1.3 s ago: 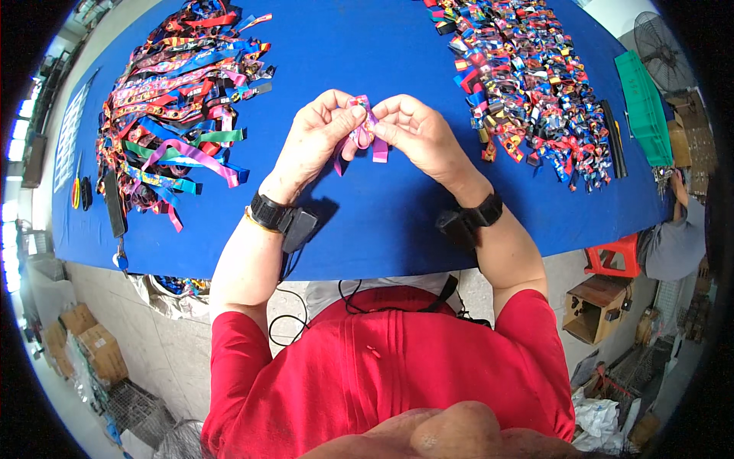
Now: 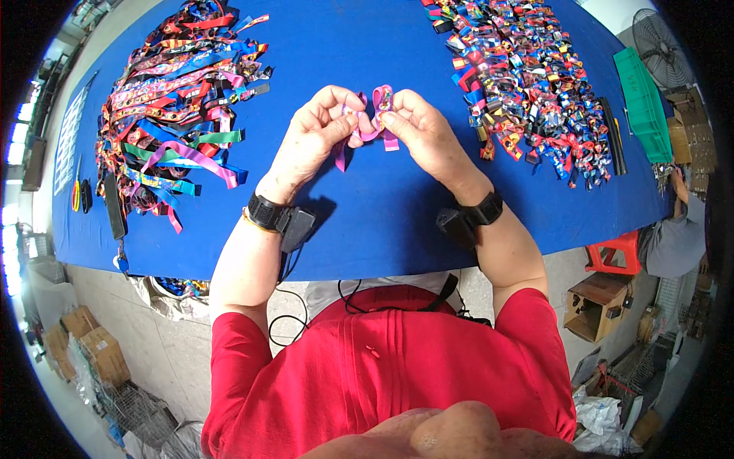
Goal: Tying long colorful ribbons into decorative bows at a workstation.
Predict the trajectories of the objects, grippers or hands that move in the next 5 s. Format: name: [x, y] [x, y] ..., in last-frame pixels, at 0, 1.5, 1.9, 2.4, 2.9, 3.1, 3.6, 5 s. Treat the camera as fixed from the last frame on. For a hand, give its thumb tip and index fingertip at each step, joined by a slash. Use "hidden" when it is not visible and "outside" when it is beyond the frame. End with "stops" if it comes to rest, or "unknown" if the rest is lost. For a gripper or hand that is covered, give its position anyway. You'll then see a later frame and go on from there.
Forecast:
left hand: [357, 115]/[363, 107] [375, 130]/[375, 125] [366, 117]/[365, 113] [355, 113]/[356, 111] [356, 116]/[356, 111] [357, 116]/[356, 110] [364, 123]/[359, 111] [366, 134]/[360, 126]
right hand: [384, 114]/[381, 115] [383, 117]/[378, 123] [385, 114]/[384, 114] [375, 133]/[377, 128] [379, 135]/[380, 132] [379, 135]/[381, 131] [380, 134]/[382, 128] [371, 135]/[369, 113]

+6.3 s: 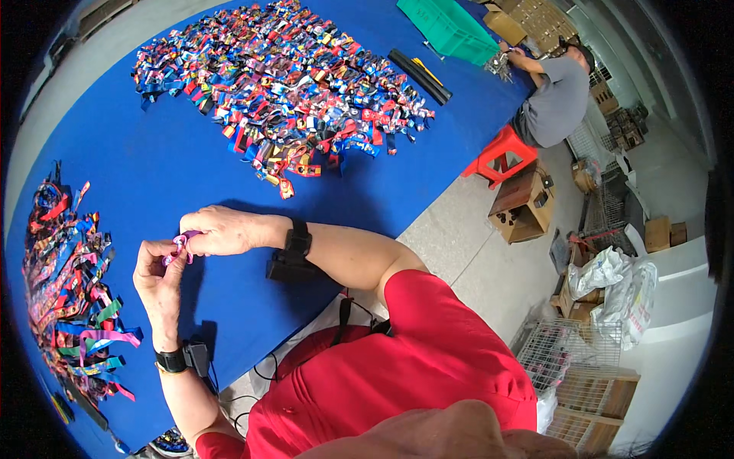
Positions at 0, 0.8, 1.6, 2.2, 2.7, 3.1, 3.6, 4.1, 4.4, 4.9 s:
pink patterned ribbon: [181, 244] [178, 243] [175, 238] [183, 244] [193, 243] [194, 246] [196, 249] [202, 252] [206, 258] [208, 267]
left hand: [181, 253]/[173, 253] [173, 254]/[168, 251] [175, 248]/[168, 247] [175, 249]/[169, 249] [184, 247]/[181, 247] [190, 249]/[184, 251] [192, 255]/[185, 256] [199, 263]/[190, 265] [202, 270]/[190, 269] [200, 276]/[187, 278]
right hand: [187, 251]/[192, 247] [183, 254]/[191, 245] [180, 250]/[188, 250] [181, 220]/[186, 250] [192, 226]/[194, 242] [193, 228]/[200, 241] [197, 232]/[202, 240] [199, 231]/[200, 239] [200, 236]/[204, 244] [203, 249]/[205, 258]

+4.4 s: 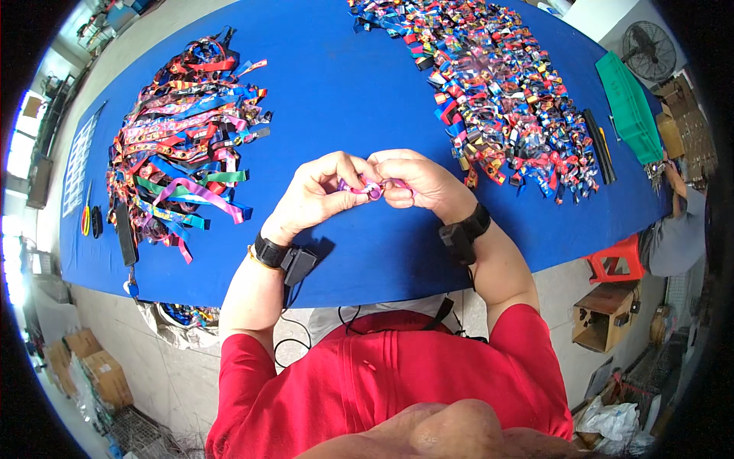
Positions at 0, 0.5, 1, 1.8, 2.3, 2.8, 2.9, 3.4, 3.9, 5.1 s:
pink patterned ribbon: [374, 189] [373, 198] [375, 206] [372, 201] [373, 184] [369, 162] [367, 164] [367, 168] [369, 172] [357, 180]
left hand: [365, 197]/[357, 190] [362, 202]/[350, 195] [364, 207]/[350, 201] [358, 207]/[350, 198] [362, 197]/[357, 186] [351, 157]/[350, 156] [353, 159]/[354, 157] [352, 167]/[367, 159] [352, 163]/[366, 157] [354, 165]/[356, 163]
right hand: [376, 168]/[376, 177] [378, 180]/[372, 189] [379, 194]/[373, 197] [375, 190]/[368, 191] [375, 171]/[373, 174] [379, 159]/[378, 159] [377, 159]/[377, 160] [377, 167]/[377, 163] [375, 169]/[376, 164] [367, 170]/[367, 164]

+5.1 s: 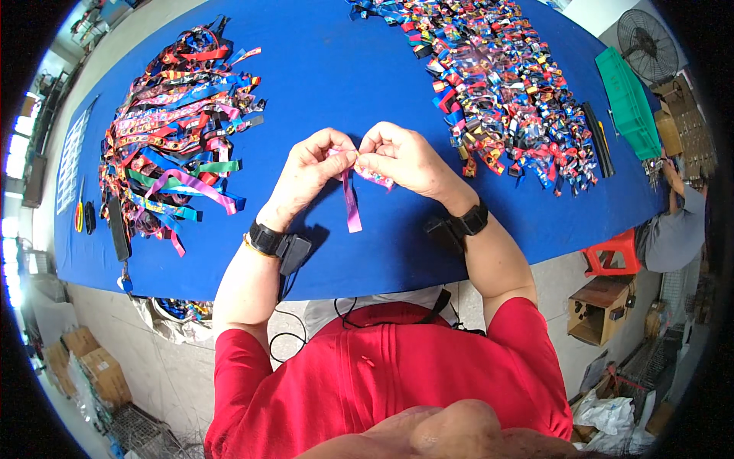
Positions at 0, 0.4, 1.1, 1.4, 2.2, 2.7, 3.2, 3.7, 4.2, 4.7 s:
pink patterned ribbon: [353, 170] [356, 168] [355, 174] [353, 172] [355, 170] [358, 171] [358, 167] [359, 153] [357, 146] [361, 154]
left hand: [350, 154]/[353, 153] [352, 153]/[352, 152] [359, 174]/[355, 163] [357, 167]/[352, 160] [359, 171]/[355, 160] [361, 170]/[356, 161] [360, 169]/[353, 159] [347, 143]/[350, 146] [332, 136]/[335, 141] [352, 147]/[347, 140]
right hand: [364, 159]/[364, 153] [363, 157]/[361, 156] [366, 159]/[369, 160] [366, 161]/[364, 157] [372, 155]/[380, 147] [370, 157]/[373, 153] [369, 161]/[374, 152] [373, 143]/[376, 143] [376, 139]/[378, 141] [369, 147]/[370, 148]

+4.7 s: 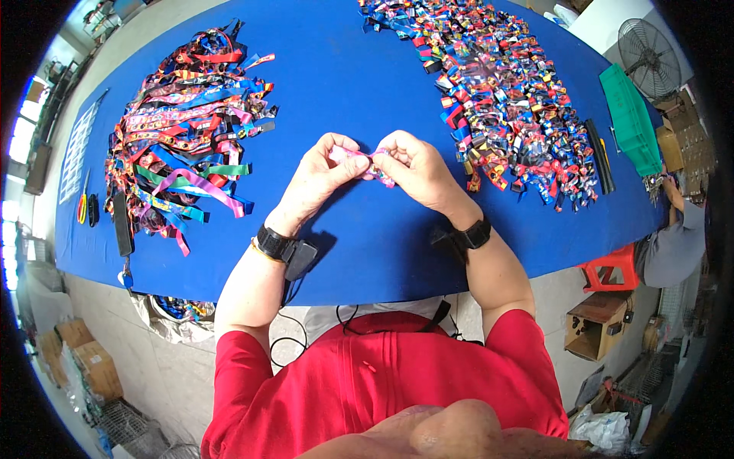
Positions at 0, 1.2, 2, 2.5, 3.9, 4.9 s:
pink patterned ribbon: [369, 164] [363, 157] [369, 157] [359, 154] [381, 175] [373, 156]
left hand: [362, 158]/[356, 150] [353, 150]/[354, 151] [355, 148]/[345, 140] [363, 158]/[368, 149] [374, 175]/[375, 184] [358, 157]/[367, 162]
right hand: [378, 158]/[378, 159] [383, 152]/[385, 155] [384, 151]/[386, 153] [383, 146]/[373, 153] [378, 155]/[376, 160] [391, 142]/[381, 137]

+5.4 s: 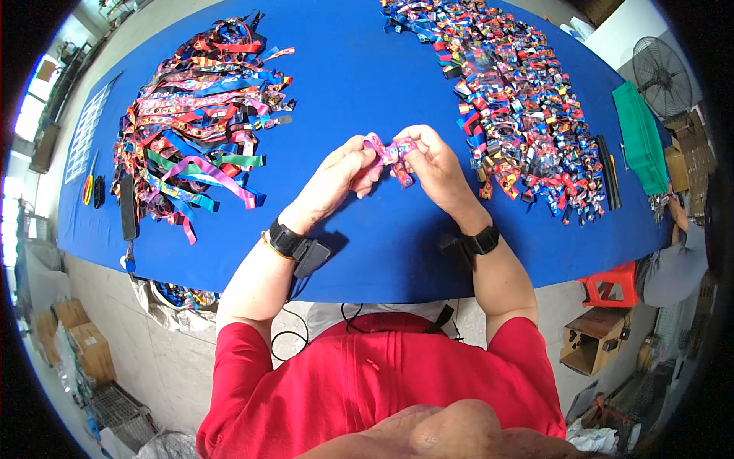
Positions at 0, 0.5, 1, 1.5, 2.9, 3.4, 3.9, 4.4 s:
pink patterned ribbon: [390, 155] [387, 160] [393, 159] [401, 159] [400, 176] [390, 183] [375, 217] [395, 165]
left hand: [372, 149]/[379, 157] [373, 148]/[385, 143] [385, 152]/[389, 152] [389, 157]/[393, 161] [401, 181]/[396, 179] [386, 161]/[393, 187] [396, 189]/[397, 205] [378, 149]/[386, 167]
right hand: [405, 147]/[397, 142] [402, 154]/[393, 146] [404, 156]/[391, 154] [410, 147]/[396, 143] [395, 148]/[383, 155] [385, 186]/[403, 130] [372, 220]/[369, 166] [420, 141]/[399, 141]

